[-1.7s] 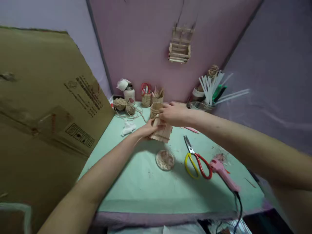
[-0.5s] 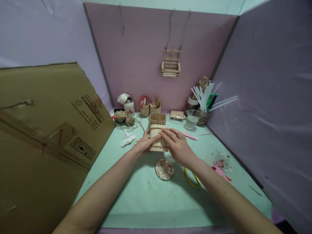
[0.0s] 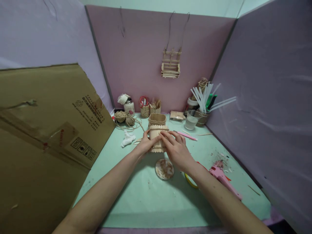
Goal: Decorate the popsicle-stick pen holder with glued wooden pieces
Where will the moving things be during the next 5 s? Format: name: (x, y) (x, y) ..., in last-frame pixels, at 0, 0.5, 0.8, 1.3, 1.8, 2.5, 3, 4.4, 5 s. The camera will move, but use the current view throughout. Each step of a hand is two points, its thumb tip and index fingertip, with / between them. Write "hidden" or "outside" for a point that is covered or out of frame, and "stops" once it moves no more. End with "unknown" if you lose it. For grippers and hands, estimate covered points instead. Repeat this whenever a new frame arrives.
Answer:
right hand: (167, 146)/(159, 135) (169, 145)/(162, 132) (168, 142)/(171, 129) (161, 145)/(168, 131) (160, 147)/(168, 132) (161, 147)/(169, 132) (161, 147)/(169, 132) (183, 168)/(179, 163) (178, 170)/(175, 166)

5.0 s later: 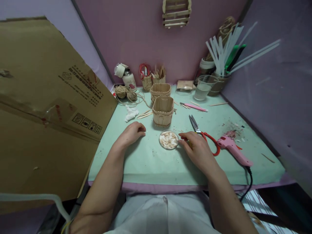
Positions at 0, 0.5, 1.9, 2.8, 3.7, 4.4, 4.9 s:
small wooden piece: hidden hidden (172, 133) (171, 136) (178, 134) (186, 132) (184, 132)
left hand: (144, 133)/(145, 132) (154, 131)/(153, 130) (170, 131)/(167, 129) (170, 133)/(166, 129) (165, 130)/(164, 128) (175, 143)/(176, 144) (172, 140)/(173, 139)
right hand: (180, 140)/(178, 137) (183, 138)/(180, 135) (173, 131)/(174, 127) (171, 131)/(171, 131) (179, 129)/(179, 129) (188, 131)/(187, 130) (186, 131)/(185, 132)

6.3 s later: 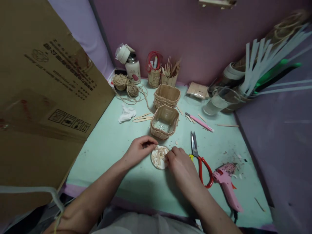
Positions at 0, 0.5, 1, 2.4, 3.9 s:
small wooden piece: (173, 156) (173, 157) hidden (159, 151) (178, 171)
left hand: (157, 145)/(158, 145) (158, 150)/(154, 146) (158, 155)/(157, 145) (158, 151)/(154, 143) (162, 155)/(161, 152)
right hand: (172, 159)/(169, 161) (176, 157)/(172, 158) (171, 158)/(167, 161) (160, 151)/(161, 151) (184, 172)/(180, 170)

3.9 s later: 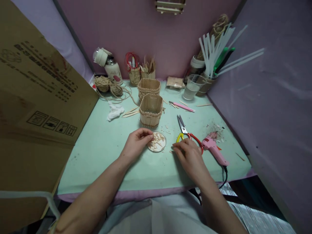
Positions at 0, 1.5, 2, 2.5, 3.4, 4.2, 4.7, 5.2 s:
pink hot glue gun: (214, 149) (182, 146) (180, 146) (180, 145) (180, 146) (209, 144) (211, 146) (211, 146)
small wooden piece: (172, 148) hidden hidden hidden hidden (170, 153) (170, 153) (161, 143)
right hand: (177, 147)/(174, 147) (183, 150)/(174, 149) (183, 149)/(174, 151) (183, 149)/(173, 152) (182, 150)/(174, 153) (206, 148)/(198, 142) (198, 143)/(198, 141) (172, 149)/(172, 154)

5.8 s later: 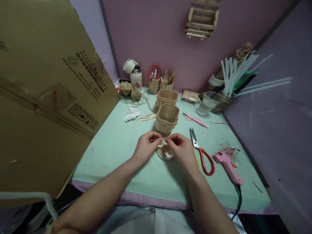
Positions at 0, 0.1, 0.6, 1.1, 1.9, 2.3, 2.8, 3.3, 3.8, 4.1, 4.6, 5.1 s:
left hand: (163, 139)/(163, 139) (163, 139)/(163, 139) (163, 139)/(162, 139) (163, 139)/(162, 139) (163, 140)/(162, 139) (165, 139)/(163, 139) (166, 141)/(164, 144) (165, 142)/(164, 146) stops

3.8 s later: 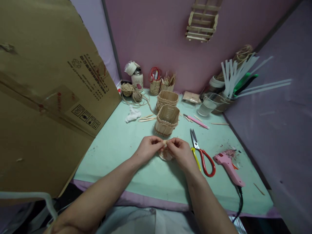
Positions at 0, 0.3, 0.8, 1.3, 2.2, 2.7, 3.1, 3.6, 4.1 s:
right hand: (166, 141)/(167, 145) (166, 142)/(167, 146) (166, 142)/(167, 146) (167, 142)/(168, 146) (167, 142)/(168, 146) (166, 142)/(168, 146) (170, 141)/(172, 145) (169, 146)/(172, 150) (175, 144)/(175, 150)

